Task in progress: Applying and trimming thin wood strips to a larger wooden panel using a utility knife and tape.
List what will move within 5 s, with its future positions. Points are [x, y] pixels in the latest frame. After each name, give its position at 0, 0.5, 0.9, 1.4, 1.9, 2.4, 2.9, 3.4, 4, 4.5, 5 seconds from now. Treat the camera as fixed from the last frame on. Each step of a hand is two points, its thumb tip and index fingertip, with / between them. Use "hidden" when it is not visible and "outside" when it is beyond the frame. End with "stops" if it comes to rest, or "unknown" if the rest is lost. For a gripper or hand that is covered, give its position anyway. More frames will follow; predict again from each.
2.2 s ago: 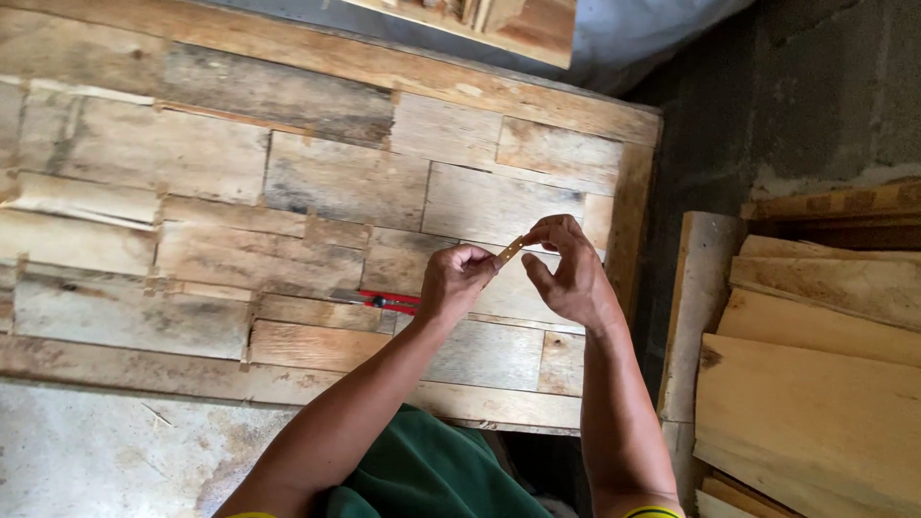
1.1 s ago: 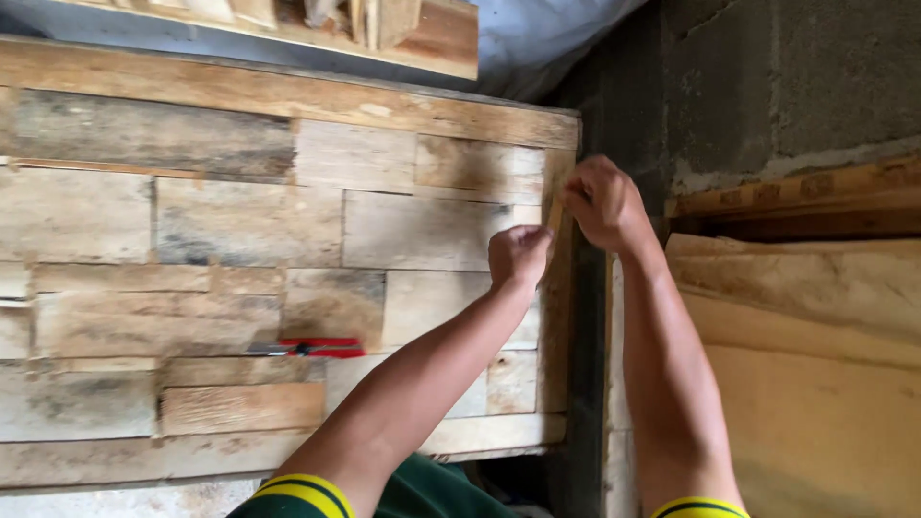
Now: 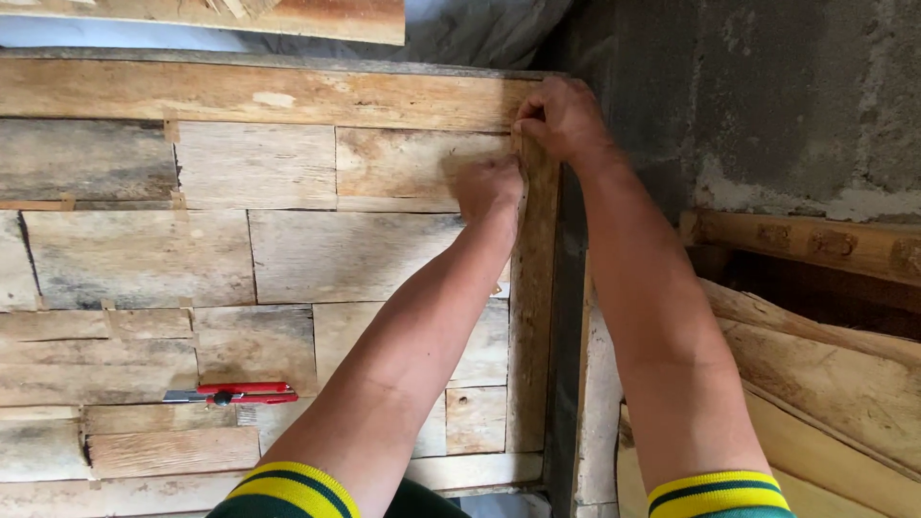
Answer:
red utility knife: [233, 394] [233, 394] [233, 394] [233, 394] [233, 394] [233, 394] [233, 394] [254, 438] [605, 462] [566, 111] [551, 143]
strip of brown tape: [518, 150] [520, 151] [515, 151] [515, 160] [530, 152] hidden hidden hidden [501, 238] [494, 248] [497, 244]
left hand: [517, 155]/[513, 178] [509, 163]/[509, 179] [507, 168]/[507, 187] [503, 170]/[497, 188] [518, 166]/[507, 188] [431, 169]/[435, 188] [360, 221]/[369, 235] [412, 170]/[417, 186] [515, 174]/[511, 184] [510, 177]/[513, 172] [512, 179]/[513, 169]
right hand: [515, 125]/[521, 119] [517, 131]/[524, 122] [518, 113]/[539, 100] [518, 154]/[530, 108] [541, 115]/[553, 102] [418, 409]/[426, 388] [267, 449]/[243, 396] [324, 436]/[305, 403] [601, 481]/[589, 439] [575, 149]/[578, 139] [595, 163]/[589, 147]

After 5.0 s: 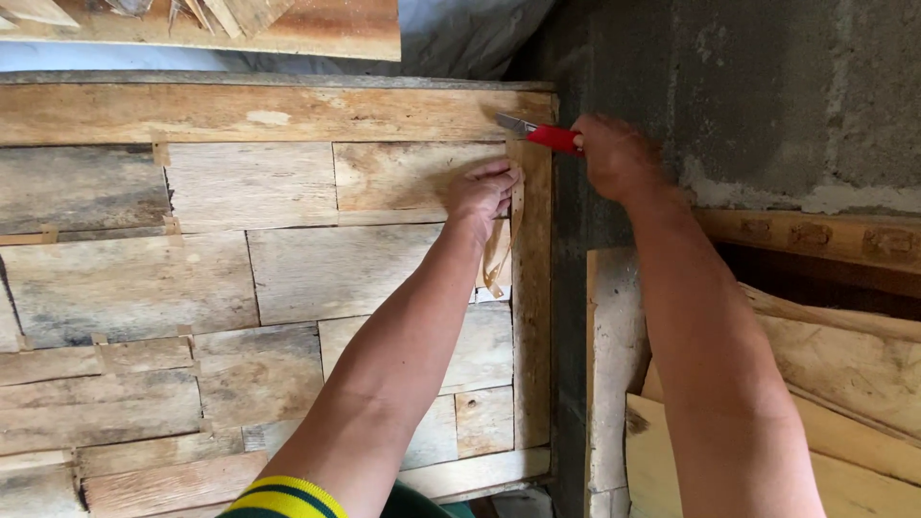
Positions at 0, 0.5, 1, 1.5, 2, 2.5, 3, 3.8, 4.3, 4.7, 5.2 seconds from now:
red utility knife: [547, 135] [570, 116] [558, 141] [540, 145] [562, 122] [414, 229] [436, 280] stops
strip of brown tape: [502, 237] [506, 234] [502, 233] [503, 230] [496, 237] [337, 191] [471, 221] [535, 230] [572, 214] [553, 207] [542, 213]
left hand: [513, 173]/[513, 162] [516, 175]/[515, 166] [512, 172]/[510, 165] [514, 171]/[512, 165] [499, 169]/[495, 162] [333, 199]/[321, 182] [469, 229]/[469, 221] [502, 179]/[509, 128] [566, 237]/[561, 210] [559, 177]/[557, 176] [543, 168]/[529, 188]
right hand: [590, 152]/[582, 137] [573, 145]/[564, 129] [572, 152]/[567, 121] [560, 159]/[548, 131] [565, 150]/[568, 129] [423, 239]/[432, 212] [532, 197]/[520, 189] [554, 232]/[561, 229] [615, 197]/[613, 204] [564, 147]/[567, 144] [538, 148]/[541, 145]

